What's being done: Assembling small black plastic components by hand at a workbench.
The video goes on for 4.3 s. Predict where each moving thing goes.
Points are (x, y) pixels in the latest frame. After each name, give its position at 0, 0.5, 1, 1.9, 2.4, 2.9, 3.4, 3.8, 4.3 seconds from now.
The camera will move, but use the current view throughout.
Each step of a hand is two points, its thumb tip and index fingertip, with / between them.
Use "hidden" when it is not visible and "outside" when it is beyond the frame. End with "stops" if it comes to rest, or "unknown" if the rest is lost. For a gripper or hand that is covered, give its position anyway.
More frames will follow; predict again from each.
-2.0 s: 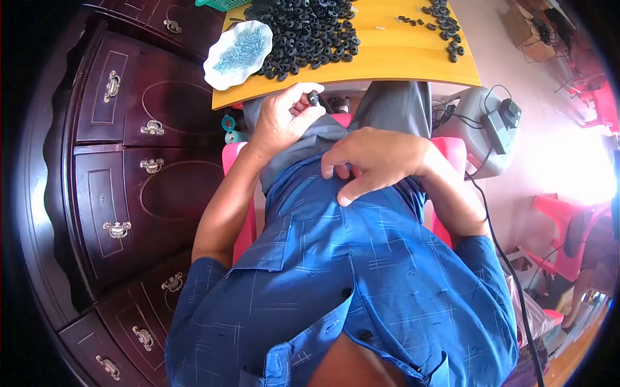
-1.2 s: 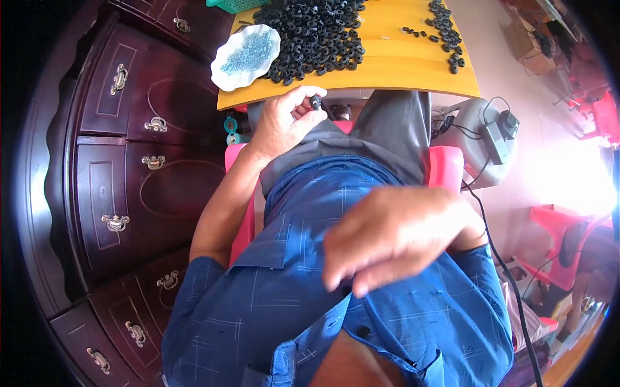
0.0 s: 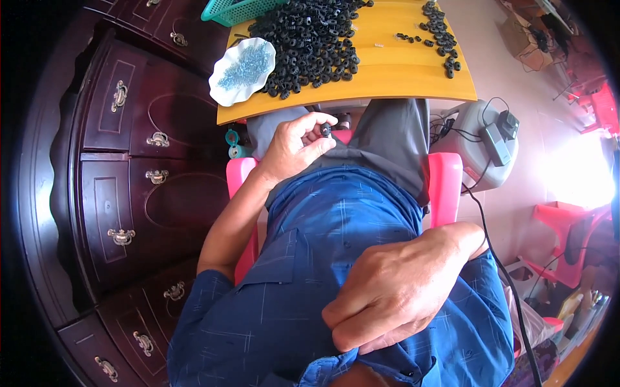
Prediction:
black plastic cord lock: (326, 130) (327, 145) hidden hidden hidden hidden hidden hidden hidden
black plastic cord lock: hidden hidden hidden hidden hidden hidden hidden (326, 107) (344, 132)
left hand: (330, 141)/(333, 124) (327, 158)/(334, 143) (269, 58)/(275, 38) (314, 100)/(314, 88) (314, 102)/(314, 88) (323, 101)/(317, 85) (324, 102)/(322, 94) (319, 106)/(326, 110) (338, 131)/(346, 130)
right hand: (366, 354)/(346, 341) (366, 354)/(348, 337) (371, 351)/(356, 332) (378, 340)/(372, 325) (364, 342)/(357, 335) (345, 328)/(338, 322) (368, 330)/(346, 325) (357, 321)/(343, 317) (383, 56)/(381, 50)

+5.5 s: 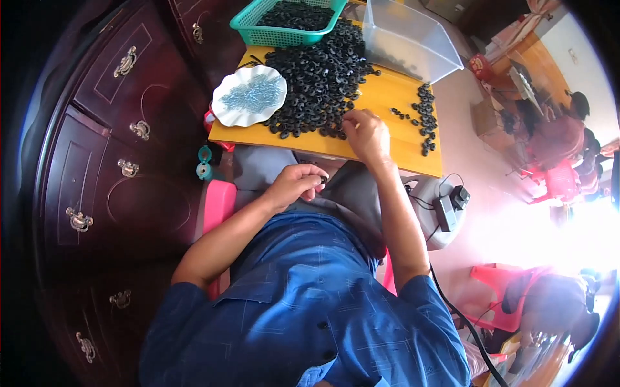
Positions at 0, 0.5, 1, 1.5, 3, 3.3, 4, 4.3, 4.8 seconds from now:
right hand: (348, 122)/(348, 118) (406, 118)/(408, 114) (378, 116)/(381, 116) (344, 167)/(342, 165) (401, 122)/(403, 119) (392, 109)/(394, 107) (409, 114)/(408, 110) (404, 119)/(408, 119) (341, 158)/(339, 154)

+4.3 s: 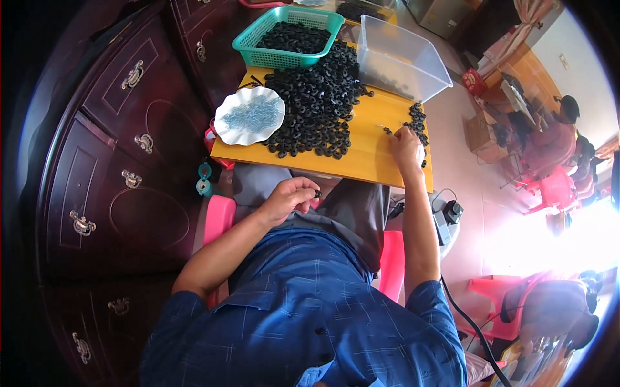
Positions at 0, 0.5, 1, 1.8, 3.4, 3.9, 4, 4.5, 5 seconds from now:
left hand: (314, 191)/(318, 191) (313, 189)/(318, 189) (309, 184)/(314, 183) (312, 189)/(314, 185) (310, 193)/(315, 178) (312, 196)/(314, 182) (311, 195)/(313, 182) (291, 130)/(291, 126) (292, 24)/(294, 22)
right hand: (394, 137)/(398, 136) (334, 176)/(332, 172) (326, 180)/(324, 181) (322, 189)/(323, 189) (318, 184)/(311, 186) (314, 186)/(309, 190) (314, 185)/(309, 191) (317, 185)/(309, 187) (319, 198)/(312, 195)

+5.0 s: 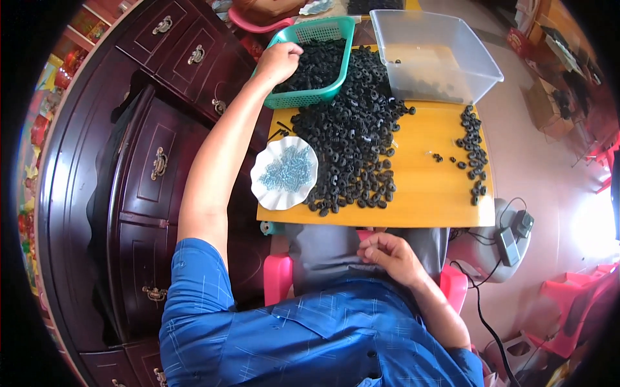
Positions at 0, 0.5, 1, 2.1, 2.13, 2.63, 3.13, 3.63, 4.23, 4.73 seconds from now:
black plastic cord lock: hidden hidden hidden hidden hidden hidden (326, 220) (371, 247) (365, 236) (358, 229)
small metal spring: (429, 153) (429, 153) (429, 153) (429, 153) (429, 153) (429, 153) (429, 153) (429, 153) (400, 189) (368, 224)
left hand: (296, 54)/(298, 50) (359, 33)/(363, 34) (366, 45)/(373, 44) (309, 38)/(312, 34) (306, 57)/(309, 51) (328, 228)/(325, 213) (328, 227)/(324, 220) (369, 252)/(374, 241) (363, 240)/(368, 232) (353, 231)/(356, 225)
right hand: (368, 251)/(361, 247) (374, 255)/(367, 251) (376, 251)/(368, 249) (374, 248)/(368, 244) (376, 247)/(369, 243) (379, 241)/(373, 238) (381, 240)/(375, 237) (427, 186)/(428, 181) (433, 147)/(435, 147) (375, 219)/(376, 217)

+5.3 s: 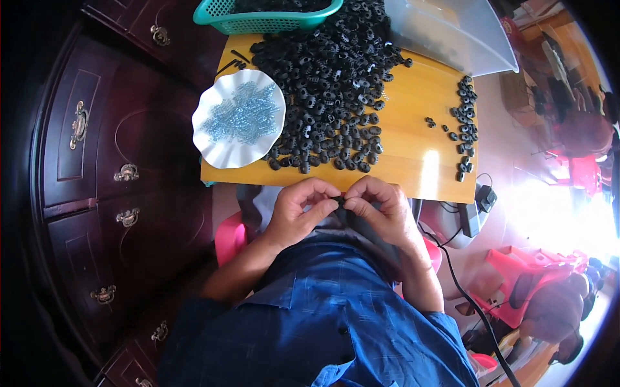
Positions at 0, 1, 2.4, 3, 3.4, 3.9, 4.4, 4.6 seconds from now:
black plastic cord lock: (340, 201) (342, 217) (356, 186) (360, 184) (361, 184) (359, 185) (370, 179) (380, 170)
small black plastic plunger: (429, 122) hidden (383, 180) (372, 183) hidden hidden hidden hidden
left hand: (334, 205)/(336, 194) (339, 219)/(342, 211) (352, 188)/(353, 177) (356, 186)/(357, 175) (356, 186)/(357, 176) (353, 186)/(354, 180) (370, 181)/(379, 164) (375, 187)/(385, 150)
right hand: (349, 203)/(352, 201) (428, 121)/(430, 119) (387, 179)/(381, 173) (379, 182)/(374, 176) (372, 184)/(370, 180) (366, 187)/(367, 185) (373, 183)/(368, 180) (383, 176)/(376, 172)

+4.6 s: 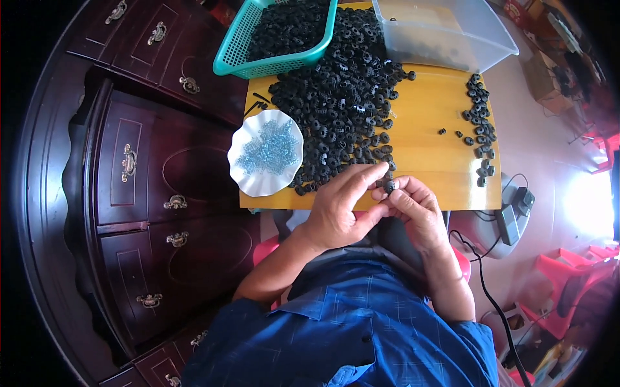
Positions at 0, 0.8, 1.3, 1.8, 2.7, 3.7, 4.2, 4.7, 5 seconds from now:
black plastic cord lock: (388, 186) (383, 192) (385, 198) hidden hidden hidden hidden hidden hidden
black plastic cord lock: hidden hidden hidden hidden hidden hidden (389, 148) (386, 176) (372, 184)
left hand: (385, 203)/(387, 167) (385, 199)/(387, 180) (388, 208)/(389, 185) (316, 113)/(312, 109) (273, 67)/(268, 42) (389, 165)/(386, 161) (388, 152)/(388, 145) (384, 183)/(390, 168) (371, 190)/(371, 181)
right hand: (393, 191)/(387, 189) (404, 185)/(385, 190) (392, 189)/(380, 201) (377, 202)/(370, 198) (381, 201)/(375, 196) (401, 189)/(401, 185) (426, 168)/(426, 167) (395, 176)/(387, 182) (413, 154)/(415, 156)

